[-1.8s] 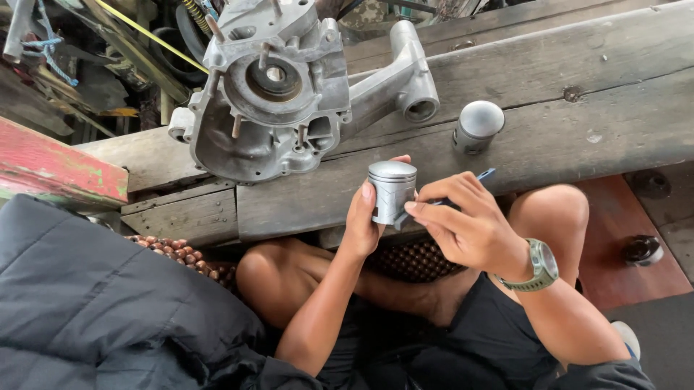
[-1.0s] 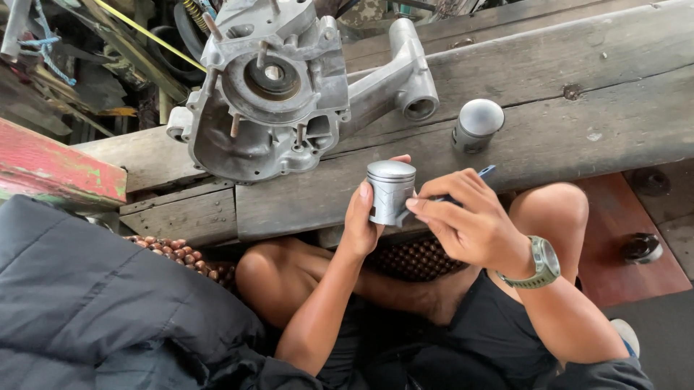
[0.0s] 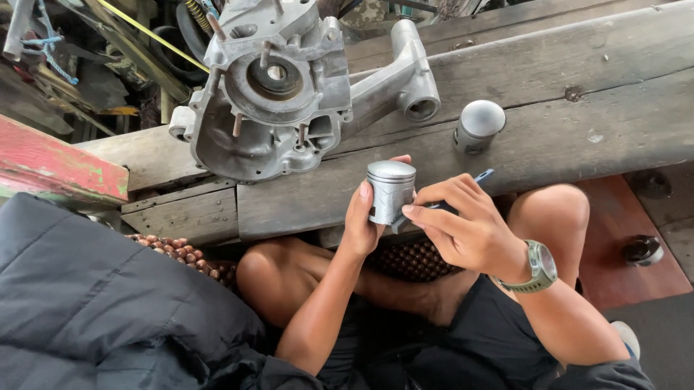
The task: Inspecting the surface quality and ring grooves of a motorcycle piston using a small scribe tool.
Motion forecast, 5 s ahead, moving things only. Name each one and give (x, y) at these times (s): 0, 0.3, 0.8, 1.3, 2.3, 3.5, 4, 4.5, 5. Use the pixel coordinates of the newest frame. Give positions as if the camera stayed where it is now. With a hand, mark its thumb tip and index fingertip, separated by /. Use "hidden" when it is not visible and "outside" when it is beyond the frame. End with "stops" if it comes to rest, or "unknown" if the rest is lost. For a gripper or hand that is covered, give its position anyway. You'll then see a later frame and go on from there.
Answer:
thin blue-handled scribe tool: (440, 203) (444, 200) (445, 197) (452, 190) (452, 190) (449, 195) (440, 201) (451, 190) (440, 206)
right hand: (417, 210)/(408, 215) (419, 210)/(410, 213) (422, 208)/(412, 210) (424, 201)/(416, 201) (425, 202)/(417, 202) (423, 206)/(415, 207) (416, 213)/(408, 214) (424, 202)/(415, 204) (418, 216)/(407, 220)

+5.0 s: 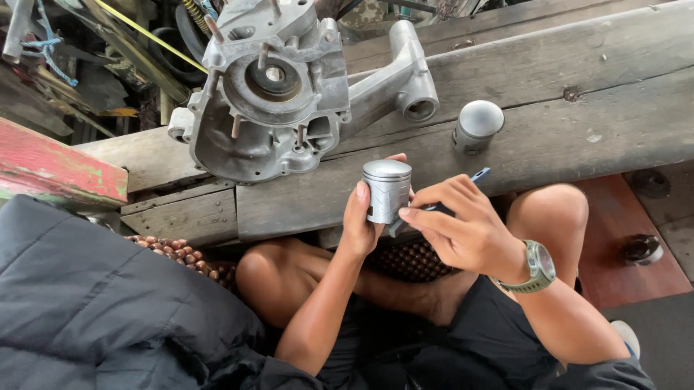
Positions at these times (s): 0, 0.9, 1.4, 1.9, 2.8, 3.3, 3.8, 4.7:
thin blue-handled scribe tool: (437, 204) (447, 189) (442, 197) (438, 199) (446, 189) (436, 203) (444, 192) (438, 199)
right hand: (415, 214)/(405, 219) (421, 201)/(414, 205) (415, 209)/(408, 212) (415, 210)/(405, 213) (419, 203)/(412, 205) (414, 213)/(404, 218) (418, 204)/(412, 208) (414, 212)/(406, 215)

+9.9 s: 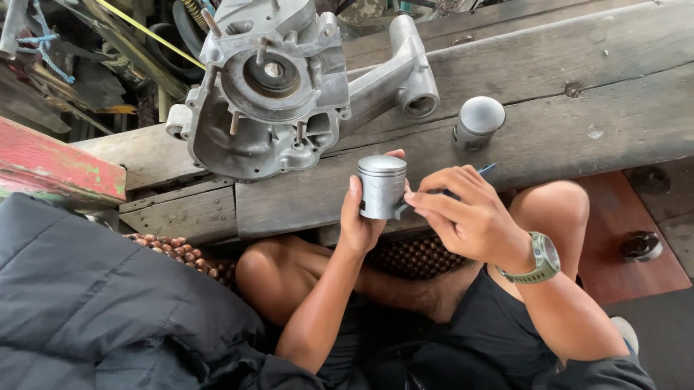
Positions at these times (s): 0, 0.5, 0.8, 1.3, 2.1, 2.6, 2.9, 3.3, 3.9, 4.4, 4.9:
right hand: (417, 203)/(411, 206) (417, 206)/(409, 206) (419, 201)/(412, 204) (415, 210)/(405, 208) (412, 211)/(405, 210) (410, 206)/(406, 208) (408, 205)/(403, 207) (410, 209)/(396, 194) (421, 192)/(416, 193) (411, 203)/(406, 206) (412, 204)/(408, 208)

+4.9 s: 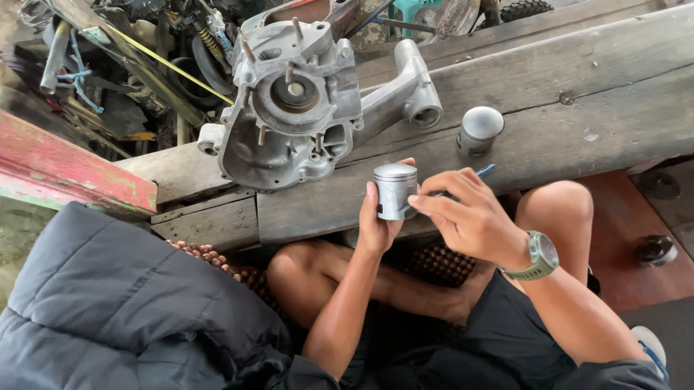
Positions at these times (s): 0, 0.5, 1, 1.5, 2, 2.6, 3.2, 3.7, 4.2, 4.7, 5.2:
thin blue-handled scribe tool: (446, 192) (459, 184) (454, 193) (464, 182) (460, 187) (467, 186) (459, 195) (467, 180) (462, 193) (459, 195) (467, 185)
right hand: (423, 203)/(418, 207) (429, 196)/(423, 199) (425, 204)/(420, 209) (435, 193)/(429, 196) (432, 199)/(425, 199) (436, 196)/(429, 193) (427, 207)/(423, 210) (438, 192)/(433, 197) (430, 203)/(425, 210) (430, 205)/(421, 212) (436, 199)/(430, 200)

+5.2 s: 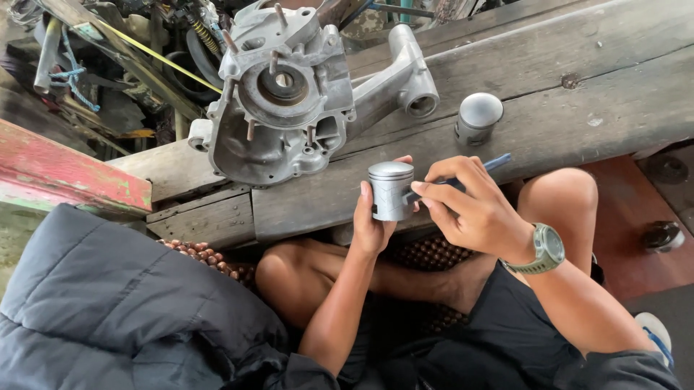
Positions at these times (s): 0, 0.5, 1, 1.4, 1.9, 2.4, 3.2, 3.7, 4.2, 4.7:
thin blue-handled scribe tool: (457, 179) (447, 191) (446, 188) (449, 186) (455, 182) (446, 195) (447, 194) (445, 194) (454, 186) (457, 181)
right hand: (425, 194)/(419, 195) (416, 207)/(412, 210) (418, 204)/(412, 203) (420, 200)/(416, 204) (425, 196)/(420, 201) (417, 207)/(412, 213) (416, 207)/(413, 214) (416, 207)/(411, 215) (422, 197)/(420, 206) (427, 193)/(423, 199)

